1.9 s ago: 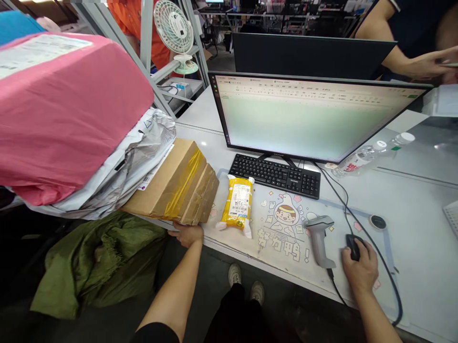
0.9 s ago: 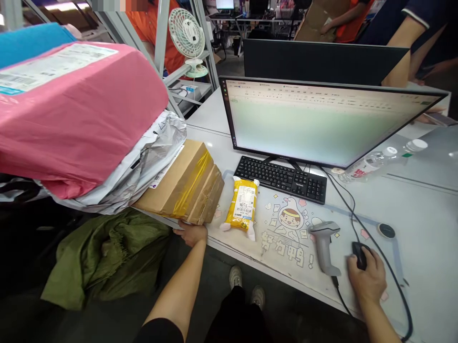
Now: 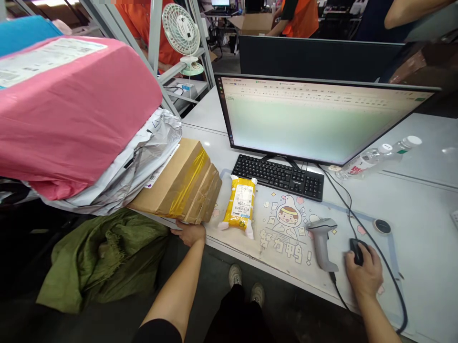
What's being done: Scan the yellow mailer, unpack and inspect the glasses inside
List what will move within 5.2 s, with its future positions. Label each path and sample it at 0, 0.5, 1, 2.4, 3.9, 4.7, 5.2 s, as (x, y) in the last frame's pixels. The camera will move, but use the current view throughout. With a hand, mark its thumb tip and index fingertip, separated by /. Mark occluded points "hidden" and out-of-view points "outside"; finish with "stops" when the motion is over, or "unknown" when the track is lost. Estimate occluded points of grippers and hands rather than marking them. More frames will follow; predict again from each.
yellow mailer with white label: (240, 205) (240, 205) (240, 205) (240, 205) (246, 207) (254, 218) (254, 218)
left hand: (195, 222)/(177, 222) (194, 223)/(177, 222) (195, 223)/(177, 222) (194, 222)/(177, 222) (242, 198)/(242, 190) (244, 179)/(241, 171) (245, 179)/(243, 173)
right hand: (350, 253)/(359, 244) (351, 252)/(359, 244) (350, 253)/(359, 243) (351, 252)/(360, 243) (280, 196)/(281, 192) (262, 194)/(261, 189) (279, 189)/(277, 186)

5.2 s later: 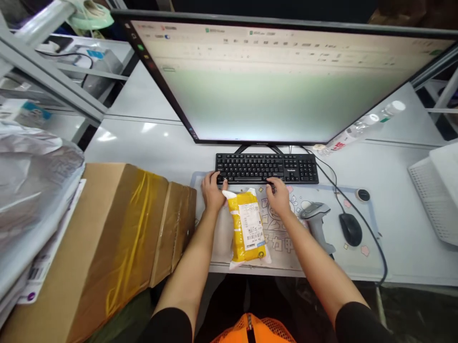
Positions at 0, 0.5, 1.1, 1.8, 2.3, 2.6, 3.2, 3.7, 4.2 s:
left hand: (224, 180)/(220, 172) (235, 177)/(228, 166) (234, 177)/(227, 166) (234, 178)/(232, 173) (235, 177)/(232, 168) (238, 174)/(236, 165) (233, 178)/(228, 167) (226, 168)/(216, 159) (231, 170)/(223, 159)
right hand: (267, 185)/(263, 181) (249, 181)/(245, 175) (259, 173)/(257, 167) (259, 172)/(254, 168) (257, 173)/(253, 167) (261, 175)/(256, 168) (263, 173)/(259, 168) (266, 177)/(263, 172) (266, 178)/(263, 171)

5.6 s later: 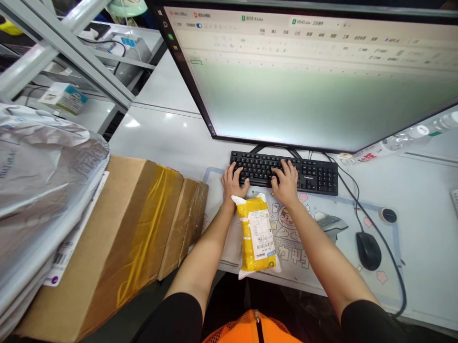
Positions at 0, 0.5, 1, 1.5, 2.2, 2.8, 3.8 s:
left hand: (246, 180)/(241, 168) (241, 178)/(237, 168) (231, 186)/(225, 177) (231, 187)/(225, 177) (230, 209)/(223, 195) stops
right hand: (272, 178)/(270, 171) (292, 183)/(291, 174) (274, 181)/(271, 171) (339, 214)/(340, 204) (356, 250)/(367, 236) stops

